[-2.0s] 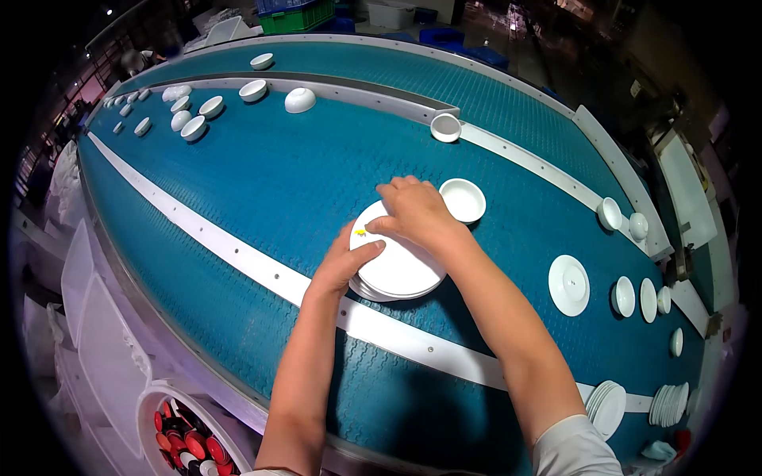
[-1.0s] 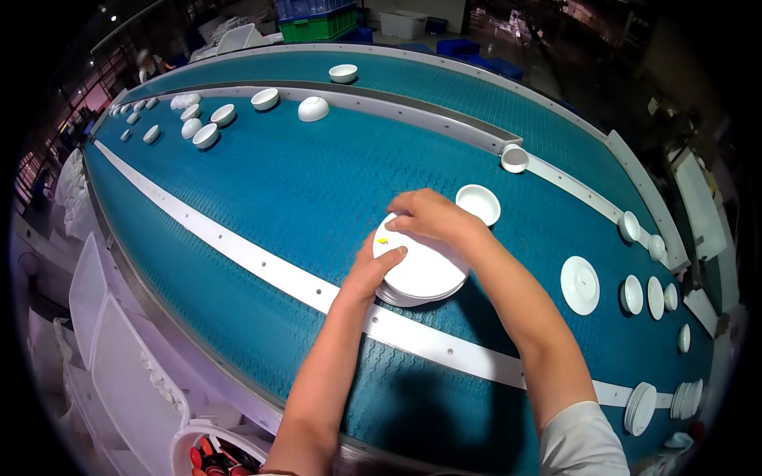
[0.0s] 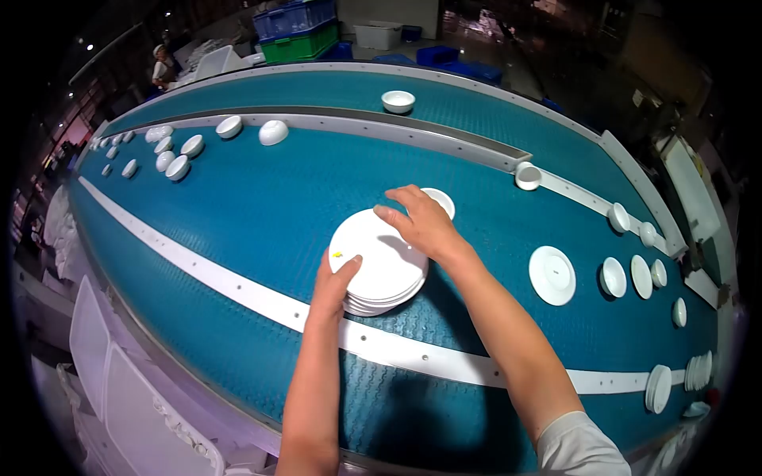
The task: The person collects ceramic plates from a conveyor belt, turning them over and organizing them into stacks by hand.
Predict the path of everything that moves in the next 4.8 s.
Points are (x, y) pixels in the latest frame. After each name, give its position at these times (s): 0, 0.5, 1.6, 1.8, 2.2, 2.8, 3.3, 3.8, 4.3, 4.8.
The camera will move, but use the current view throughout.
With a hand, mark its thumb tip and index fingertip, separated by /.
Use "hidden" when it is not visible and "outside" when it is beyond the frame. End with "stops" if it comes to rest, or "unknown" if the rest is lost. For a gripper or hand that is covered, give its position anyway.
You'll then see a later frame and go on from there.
stack of white plates: (379, 261) (336, 257) (554, 343) (580, 347) (575, 346) (633, 368) (658, 387) (665, 385) stops
white plate with yellow flower: (552, 276) (552, 276) (605, 367) (630, 365) (646, 353) (648, 367) (664, 388) (664, 385) (664, 385) hidden
white plate with yellow flower: (641, 276) (641, 276) (641, 276) (641, 276) (641, 276) (641, 276) (641, 276) (621, 317) (652, 416) (706, 394)
left hand: (361, 259)/(351, 242) (312, 251)/(310, 240) (544, 326)/(535, 309) (571, 331)/(558, 313) (572, 319)/(557, 314) (624, 362)/(615, 342) (636, 340)/(631, 323) (586, 337)/(591, 326) (634, 408)/(626, 415) (687, 406)/(692, 400)
right hand: (379, 209)/(390, 197) (353, 195)/(362, 200) (554, 385)/(560, 350) (587, 378)/(591, 353) (627, 327)/(619, 323) (644, 356)/(624, 352) (669, 380)/(658, 373) (661, 407)/(656, 405) outside (692, 406)/(687, 402)

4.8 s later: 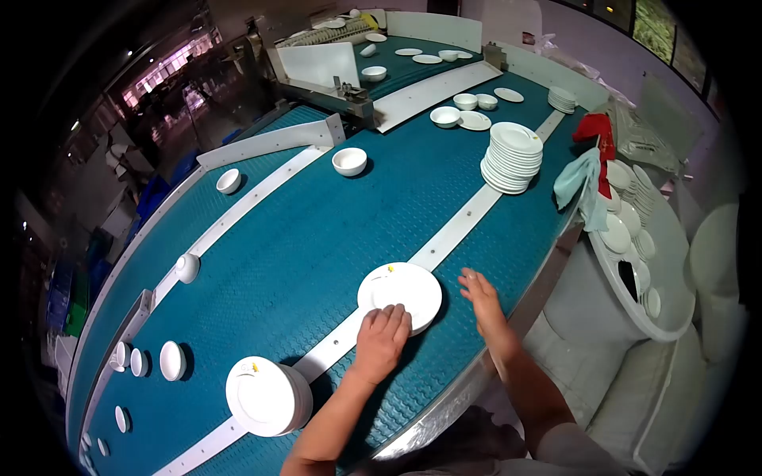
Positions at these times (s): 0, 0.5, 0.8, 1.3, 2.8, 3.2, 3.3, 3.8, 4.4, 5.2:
white plate with yellow flower: (399, 295) (388, 298) (374, 304) (385, 300) hidden hidden hidden hidden hidden hidden
left hand: (403, 331)/(404, 315) (360, 299)/(347, 287) (346, 307)/(334, 293) (357, 306)/(341, 296) (369, 300)/(350, 297) (377, 285)/(358, 274) (377, 284)/(358, 274) (379, 280)/(359, 274) (379, 280)/(360, 275) (370, 298)/(351, 293)
right hand: (467, 275)/(461, 271) (407, 292)/(414, 272) (396, 293)/(401, 273) (411, 155)/(416, 137) (413, 263)/(394, 259) (386, 143)/(383, 135) (372, 149)/(370, 143) (344, 175)/(341, 172) (357, 175)/(353, 172) (340, 236)/(327, 222)

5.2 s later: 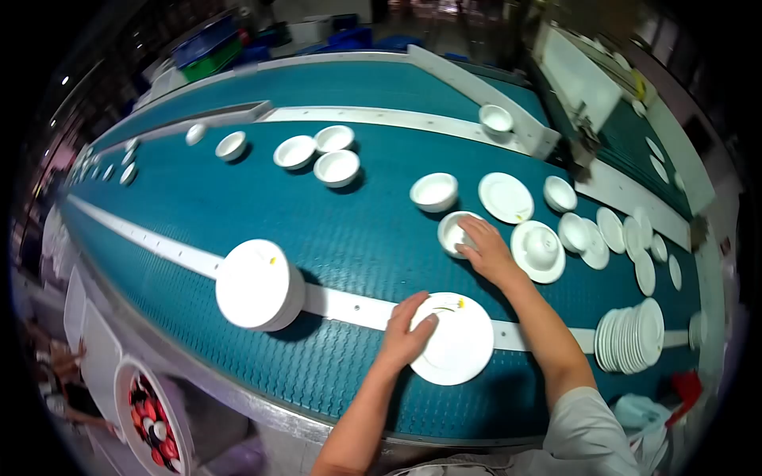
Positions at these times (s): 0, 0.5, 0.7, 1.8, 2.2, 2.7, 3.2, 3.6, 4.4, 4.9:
white ceramic plate: (538, 255) (538, 255) (494, 238) (448, 301) (433, 348) (433, 348) hidden hidden hidden hidden
white plate with yellow flower: (506, 198) (506, 198) (506, 198) (506, 198) (426, 253) (453, 308) (451, 330) (451, 330) hidden hidden
white plate with yellow flower: hidden hidden hidden (510, 206) (510, 206) (510, 206) (463, 181) (489, 300) (476, 345) hidden
white plate with yellow flower: hidden hidden hidden (557, 215) (557, 215) (557, 215) (557, 215) (557, 215) (454, 164) (475, 348)
white plate with yellow flower: hidden hidden hidden (474, 223) (474, 223) (474, 223) (474, 223) (474, 223) (392, 220) (413, 209)
left hand: (435, 318)/(426, 295) (438, 310)/(431, 290) (449, 306)/(441, 284) (398, 287)/(427, 285) (438, 309)/(435, 288) (401, 291)/(429, 290) (443, 311)/(440, 292) (418, 293)/(410, 283) (390, 245)/(390, 233) (376, 197)/(371, 199)
right hand: (470, 243)/(473, 221) (526, 253)/(543, 227) (516, 252)/(523, 226) (486, 321)/(473, 303) (458, 271)/(438, 253) (489, 328)/(475, 312) (473, 199)/(464, 186) (523, 312)/(521, 301) (469, 182)/(470, 182) (530, 346)/(530, 323)

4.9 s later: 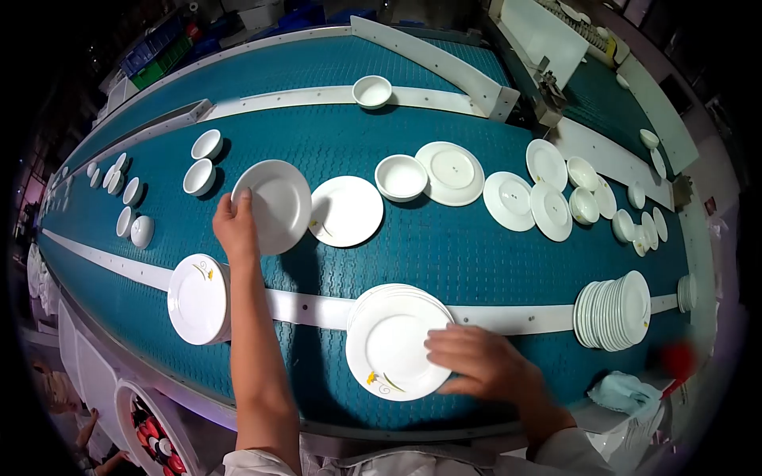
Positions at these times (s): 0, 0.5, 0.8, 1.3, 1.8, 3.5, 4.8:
white plate with yellow flower: (400, 346) (452, 346) (452, 346) hidden hidden hidden hidden
white plate with yellow flower: (272, 207) (375, 214) (446, 258) (525, 361) (525, 361) hidden hidden
white plate with yellow flower: (345, 211) (390, 218) (497, 266) hidden hidden hidden hidden
white plate with yellow flower: (449, 174) (457, 158) (485, 176) (485, 176) (467, 190) hidden hidden
large white plate with flower: (547, 165) (547, 165) (530, 170) (533, 308) (542, 316) outside hidden
left hand: (252, 192)/(251, 193) (342, 201)/(334, 204) (395, 245)/(392, 243) (505, 294)/(495, 283) (481, 221)/(473, 218) outside outside
right hand: (443, 367)/(439, 340) (455, 181)/(444, 162) (546, 172)/(546, 164) (589, 273)/(572, 268) (557, 232)/(559, 205) unknown

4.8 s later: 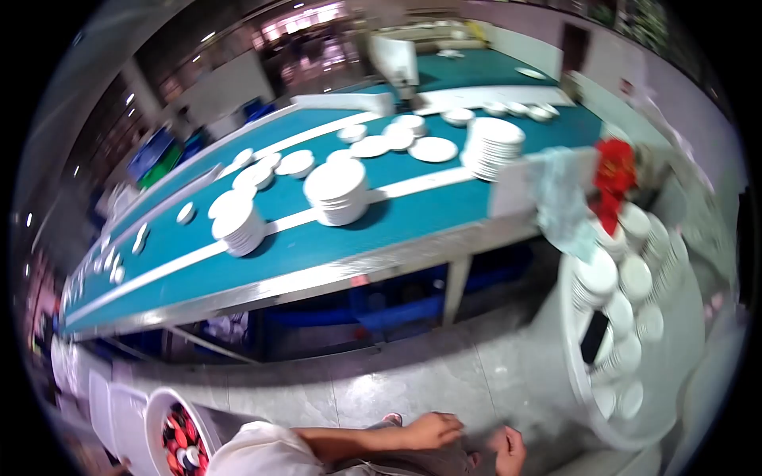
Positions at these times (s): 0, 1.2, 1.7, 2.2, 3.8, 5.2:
white ceramic plate: hidden (168, 221) (197, 211) (163, 220) (97, 337) (187, 275)
left hand: (455, 435)/(462, 426) (196, 381)/(199, 381) (134, 319)/(135, 319) (146, 239)/(146, 235) (99, 361)/(101, 360) (154, 284)/(151, 276)
right hand: (499, 439)/(500, 430) (174, 281)/(174, 274) (207, 220)/(203, 207) (163, 211)/(162, 207) (168, 250)/(177, 245) (179, 192)/(179, 187)

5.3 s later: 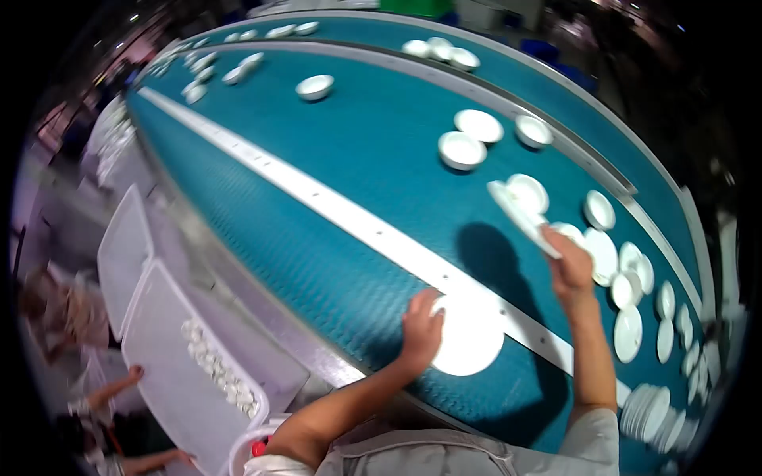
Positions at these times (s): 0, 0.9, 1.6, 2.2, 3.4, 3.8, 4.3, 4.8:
white plate with yellow flower: (523, 219) (542, 371) (542, 371) hidden hidden hidden hidden hidden
white ceramic plate: (599, 256) (595, 306) hidden hidden hidden hidden hidden hidden
white plate with yellow flower: (627, 333) (627, 333) (612, 308) (586, 379) (569, 375) hidden hidden hidden
white plate with yellow flower: hidden hidden hidden (671, 364) (603, 361) (571, 398) (566, 369) hidden
white plate with yellow flower: hidden hidden hidden hidden (628, 315) (628, 315) (584, 261) (575, 392)
left hand: (438, 313)/(436, 295) (526, 330)/(525, 321) (531, 373)/(526, 358) (551, 340)/(552, 334) (567, 345)/(566, 339) (569, 365)/(573, 360) (562, 365)/(564, 345) (567, 368)/(561, 349)
right hand: (551, 253)/(547, 237) (607, 326)/(609, 320) (605, 332)/(604, 325) (594, 412)/(598, 405) (616, 394)/(623, 384) (625, 400)/(628, 397) (598, 274)/(600, 265) (596, 384)/(603, 367)

